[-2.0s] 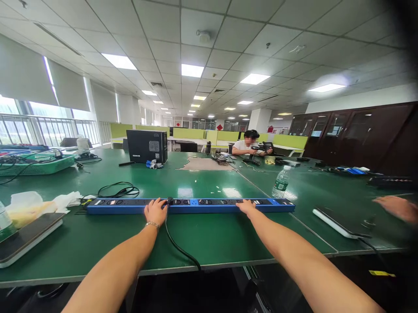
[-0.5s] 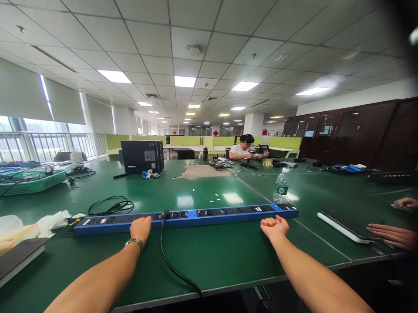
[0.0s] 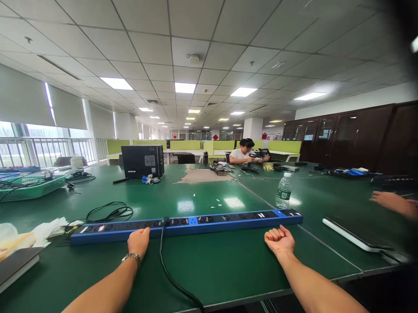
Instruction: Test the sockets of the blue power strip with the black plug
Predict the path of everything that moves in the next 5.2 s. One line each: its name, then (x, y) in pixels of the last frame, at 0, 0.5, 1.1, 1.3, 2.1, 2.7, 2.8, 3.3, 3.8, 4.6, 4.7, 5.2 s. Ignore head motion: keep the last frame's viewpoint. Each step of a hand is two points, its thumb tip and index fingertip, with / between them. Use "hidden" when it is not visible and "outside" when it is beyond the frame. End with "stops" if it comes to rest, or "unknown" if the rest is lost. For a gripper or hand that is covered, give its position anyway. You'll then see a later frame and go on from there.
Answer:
black plug with power cord: (165, 223) (165, 223) (165, 223) (165, 223) (166, 223) (165, 222) (166, 222) (165, 221) (165, 223) (165, 233) stops
left hand: (146, 229)/(142, 239) (146, 227)/(142, 237) (149, 228)/(144, 237) (153, 232)/(148, 240) (170, 221)/(169, 213) (172, 219)/(168, 217) (171, 219)/(169, 217) (172, 220)/(169, 218) (170, 222)/(168, 217) (172, 229)/(169, 229) (172, 231)/(168, 232) (173, 231)/(169, 233)
right hand: (278, 226)/(283, 239) (276, 222)/(281, 236) (273, 216)/(276, 228) (269, 212)/(266, 213) (227, 215)/(226, 212) (227, 214)/(224, 213) (227, 214)/(224, 214) (226, 214)/(225, 214) (226, 215)/(224, 215) (227, 213)/(232, 225) (229, 215)/(234, 227) (229, 217)/(235, 229)

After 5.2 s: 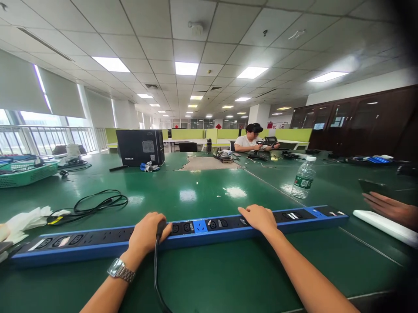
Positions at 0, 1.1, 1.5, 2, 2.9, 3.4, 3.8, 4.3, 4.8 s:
black plug with power cord: (161, 228) (161, 227) (161, 227) (161, 226) (157, 217) (198, 220) (203, 224) (202, 223) (244, 205)
left hand: (171, 223)/(166, 226) (172, 226)/(168, 224) (173, 227)/(169, 223) (173, 228)/(169, 223) (175, 214)/(169, 217) (211, 217)/(203, 223) (214, 227)/(202, 222) (201, 244)/(191, 229) (203, 245)/(192, 224)
right hand: (240, 207)/(248, 221) (240, 208)/(249, 223) (241, 209)/(249, 223) (240, 209)/(250, 223) (240, 209)/(248, 223) (240, 209)/(248, 223) (235, 211)/(238, 217) (192, 225)/(197, 221) (234, 205)/(235, 208)

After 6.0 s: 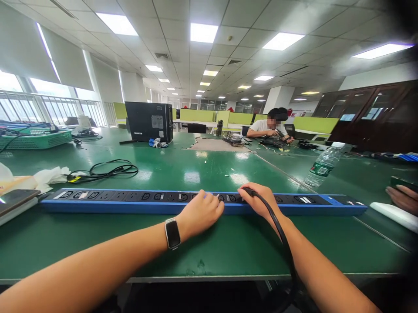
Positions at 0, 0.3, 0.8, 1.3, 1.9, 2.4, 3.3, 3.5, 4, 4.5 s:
black plug with power cord: (248, 192) (248, 193) (237, 190) (176, 182) (165, 193) (175, 184) (209, 195) (210, 194) (237, 175) (246, 188)
left hand: (216, 213)/(220, 206) (211, 211)/(222, 202) (218, 218)/(219, 198) (180, 184)/(179, 173) (174, 196)/(175, 192) (185, 189)/(185, 181) (208, 202)/(209, 188) (204, 202)/(206, 183) (214, 207)/(206, 196) (214, 207)/(206, 197)
right hand: (239, 190)/(240, 192) (241, 191)/(241, 191) (228, 188)/(229, 185) (206, 192)/(207, 182) (228, 180)/(227, 185) (224, 182)/(224, 189) (212, 201)/(207, 186) (203, 198)/(205, 180) (231, 174)/(230, 170) (242, 185)/(240, 187)

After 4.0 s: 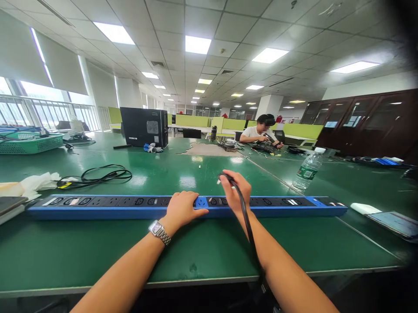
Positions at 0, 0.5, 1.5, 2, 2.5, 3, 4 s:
black plug with power cord: (228, 179) (237, 191) (236, 197) (237, 197) (236, 198) (237, 199) (164, 183)
left hand: (207, 211)/(199, 200) (207, 210)/(199, 201) (206, 211)/(199, 201) (206, 210)/(200, 200) (206, 210)/(199, 200) (206, 210)/(200, 200) (164, 185)/(168, 175)
right hand: (222, 178)/(221, 174) (234, 189)/(232, 190) (233, 197)/(233, 193) (237, 201)/(234, 194) (235, 202)/(232, 194) (232, 201)/(235, 199) (215, 189)/(214, 188)

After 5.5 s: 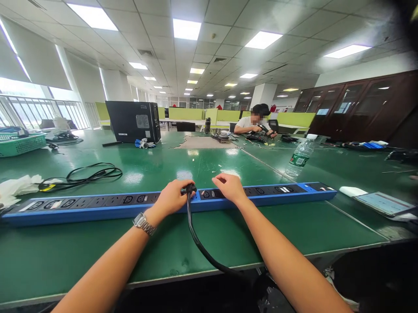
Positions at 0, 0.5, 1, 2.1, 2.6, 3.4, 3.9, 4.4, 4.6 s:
black plug with power cord: (189, 189) (193, 192) (194, 193) (231, 189) (228, 189) (228, 190) (171, 180) (148, 190) (152, 191)
left hand: (193, 193)/(196, 186) (194, 197)/(198, 189) (193, 202)/(190, 195) (198, 207)/(190, 197) (198, 206)/(190, 197) (198, 207)/(191, 195) (168, 184)/(172, 172) (155, 191)/(152, 186) (159, 195)/(158, 189)
right hand: (214, 178)/(214, 183) (204, 190)/(199, 184) (188, 194)/(189, 186) (233, 187)/(231, 186) (230, 187)/(228, 186) (230, 190)/(230, 189) (179, 192)/(175, 181) (207, 181)/(206, 184) (208, 180)/(207, 184)

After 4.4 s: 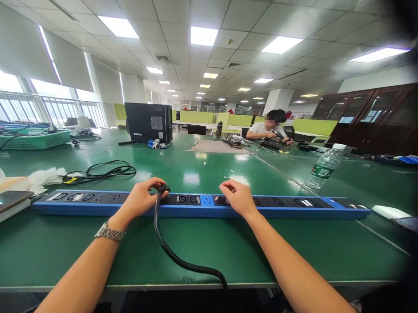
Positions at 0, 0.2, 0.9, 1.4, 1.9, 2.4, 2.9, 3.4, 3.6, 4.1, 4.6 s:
black plug with power cord: (163, 190) (167, 192) (200, 190) (209, 196) (208, 196) (249, 186) (246, 192) (246, 194) stops
left hand: (170, 191)/(167, 186) (175, 196)/(172, 190) (205, 194)/(203, 188) (207, 200)/(210, 196) (207, 208)/(205, 190) (209, 211)/(205, 190) (209, 212)/(205, 196) stops
right hand: (223, 186)/(221, 188) (224, 185)/(222, 189) (223, 186)/(221, 191) (217, 200)/(212, 195) (205, 199)/(205, 193) (244, 188)/(243, 185) (243, 195)/(241, 191) (242, 198)/(242, 193) (243, 199)/(244, 194) (243, 200)/(244, 194) (244, 198)/(242, 191)

